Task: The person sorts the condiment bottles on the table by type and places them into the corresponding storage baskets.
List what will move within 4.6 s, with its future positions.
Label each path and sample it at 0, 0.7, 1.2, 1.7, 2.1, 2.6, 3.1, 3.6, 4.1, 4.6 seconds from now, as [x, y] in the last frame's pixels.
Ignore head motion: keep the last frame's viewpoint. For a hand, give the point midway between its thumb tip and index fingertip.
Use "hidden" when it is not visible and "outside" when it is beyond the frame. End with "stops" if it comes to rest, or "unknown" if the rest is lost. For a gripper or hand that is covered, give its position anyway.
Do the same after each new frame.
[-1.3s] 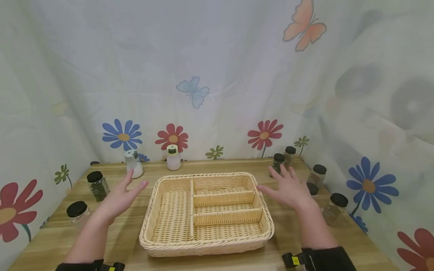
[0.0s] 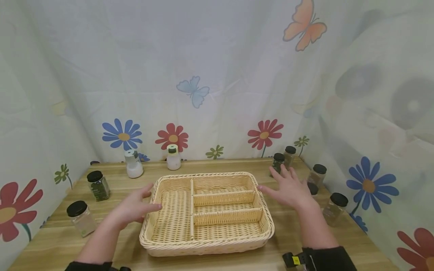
wicker divided basket: [207, 213] [206, 213] [205, 214] [198, 214] stops
left hand: [163, 192] [161, 196] [159, 196] [152, 197] stops

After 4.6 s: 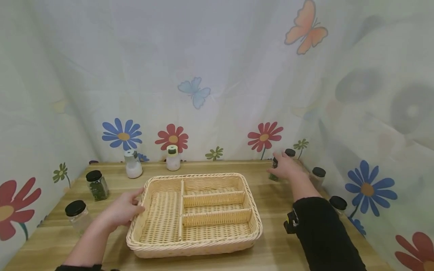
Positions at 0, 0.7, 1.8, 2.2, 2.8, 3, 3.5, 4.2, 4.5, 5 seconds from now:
black-lidded jar of green herbs: [275, 169] [274, 170] [275, 174] [274, 174] [271, 167] [266, 160] [258, 153] [245, 151] [238, 152] [226, 155]
right hand: [272, 160] [274, 160] [275, 162] [275, 162] [272, 155] [268, 150] [259, 143] [246, 140] [238, 141] [226, 145]

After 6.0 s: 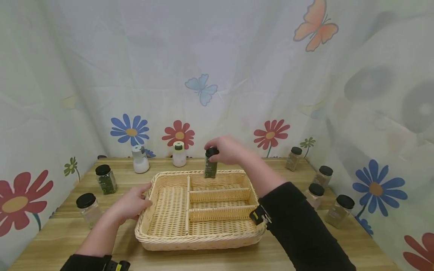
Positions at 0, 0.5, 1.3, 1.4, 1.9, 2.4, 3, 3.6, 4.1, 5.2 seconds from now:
black-lidded jar of green herbs: [211, 163] [203, 170] [197, 179] stops
right hand: [211, 154] [203, 161] [197, 173] [197, 173] [197, 176] [197, 179] [198, 174] [240, 156] [266, 156] [304, 176]

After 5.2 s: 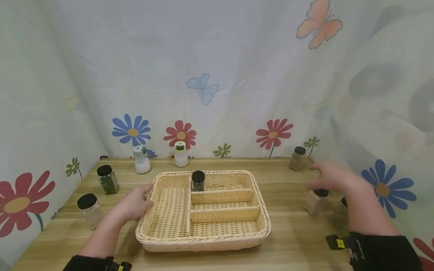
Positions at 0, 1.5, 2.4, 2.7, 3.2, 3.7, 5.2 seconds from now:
black-lidded jar of pale powder: [315, 201] [314, 200] [309, 193] [307, 190] [303, 184] [296, 178] [261, 168]
right hand: [308, 177] [313, 189] [308, 183] [305, 180] [300, 174] [296, 169] [262, 159]

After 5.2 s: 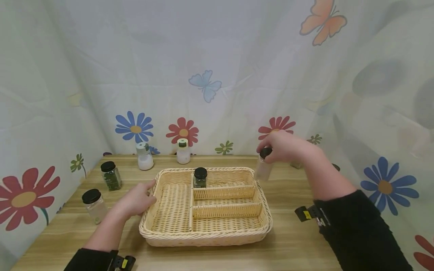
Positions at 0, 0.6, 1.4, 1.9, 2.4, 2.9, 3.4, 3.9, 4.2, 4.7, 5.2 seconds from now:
black-lidded jar of pale powder: [264, 165] [251, 170] [234, 175] [223, 180] [213, 186] [204, 189] [201, 192] [200, 193] stops
right hand: [264, 157] [251, 161] [235, 168] [223, 173] [212, 178] [205, 183] [203, 185] [203, 189] [202, 191] [201, 193] [200, 194]

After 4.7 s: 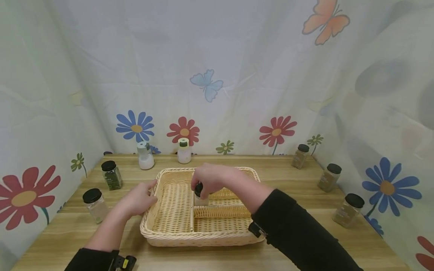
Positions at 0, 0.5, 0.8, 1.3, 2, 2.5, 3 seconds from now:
right hand: [202, 193] [201, 194] [202, 190] [210, 171] [231, 149] [257, 139] [279, 150]

